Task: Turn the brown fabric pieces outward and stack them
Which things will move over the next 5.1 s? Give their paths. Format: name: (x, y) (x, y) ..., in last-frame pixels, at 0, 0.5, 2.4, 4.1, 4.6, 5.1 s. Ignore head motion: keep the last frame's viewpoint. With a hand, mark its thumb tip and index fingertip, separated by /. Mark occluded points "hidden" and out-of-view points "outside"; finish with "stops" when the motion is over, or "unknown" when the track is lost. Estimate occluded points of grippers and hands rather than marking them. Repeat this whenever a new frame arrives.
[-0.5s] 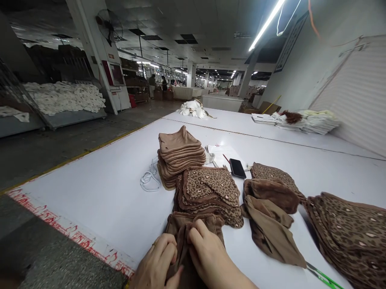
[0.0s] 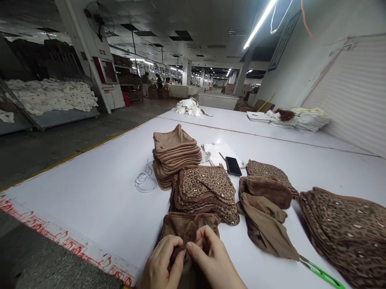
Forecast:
brown fabric piece: (187, 255) (194, 256) (186, 252) (186, 243) (176, 209) (172, 132)
small stack of brown fabric pieces: (188, 222) (188, 222) (188, 222) (188, 249) (178, 218) (176, 149)
left hand: (179, 252)/(183, 248) (183, 247)/(193, 246) (163, 228)/(163, 228) unknown
right hand: (188, 248)/(196, 248) (200, 258)/(200, 247) (213, 229)/(212, 233) (212, 270)/(210, 239) (215, 218)/(207, 194) (185, 131)/(184, 133)

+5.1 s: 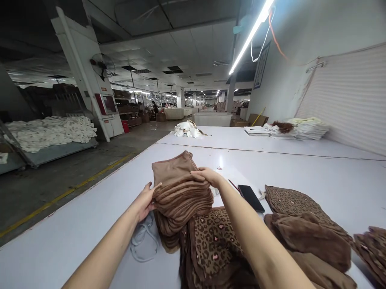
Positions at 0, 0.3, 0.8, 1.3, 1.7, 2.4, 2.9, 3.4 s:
brown fabric piece: (317, 275) (317, 275) (317, 275) (317, 275) (317, 275) outside outside outside
left hand: (163, 178)/(158, 175) (170, 176)/(152, 167) (187, 183)/(181, 172) (183, 183)/(177, 171) (187, 173)/(178, 162) unknown
right hand: (189, 168)/(188, 169) (188, 158)/(193, 154) (180, 177)/(181, 166) (177, 176)/(178, 164) (182, 161)/(185, 150) outside outside outside

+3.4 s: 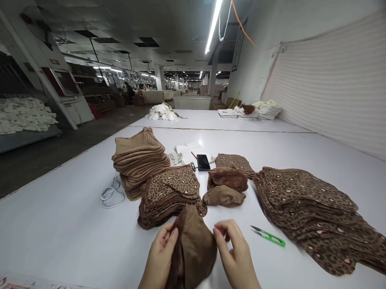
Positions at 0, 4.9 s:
brown fabric piece: (192, 247) (170, 266)
left hand: (180, 228)/(181, 226) (146, 249)/(151, 248)
right hand: (212, 236)/(211, 238) (194, 243)/(197, 249)

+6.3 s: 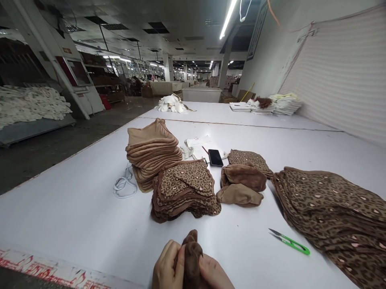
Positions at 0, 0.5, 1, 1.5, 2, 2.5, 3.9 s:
brown fabric piece: (192, 258) (188, 260) (184, 262) (183, 260) (188, 246) stops
brown fabric piece: (240, 195) (240, 195) (240, 195) (240, 195) (240, 195) (227, 213) (216, 250)

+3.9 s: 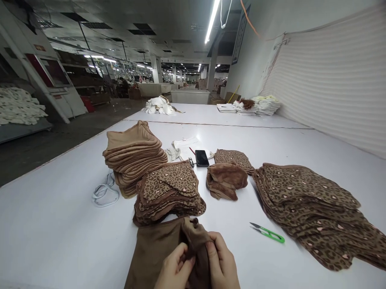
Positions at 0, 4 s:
brown fabric piece: (196, 249) (166, 260)
left hand: (195, 253)/(195, 255) (165, 264)/(164, 263)
right hand: (208, 240)/(201, 241) (172, 244)/(174, 258)

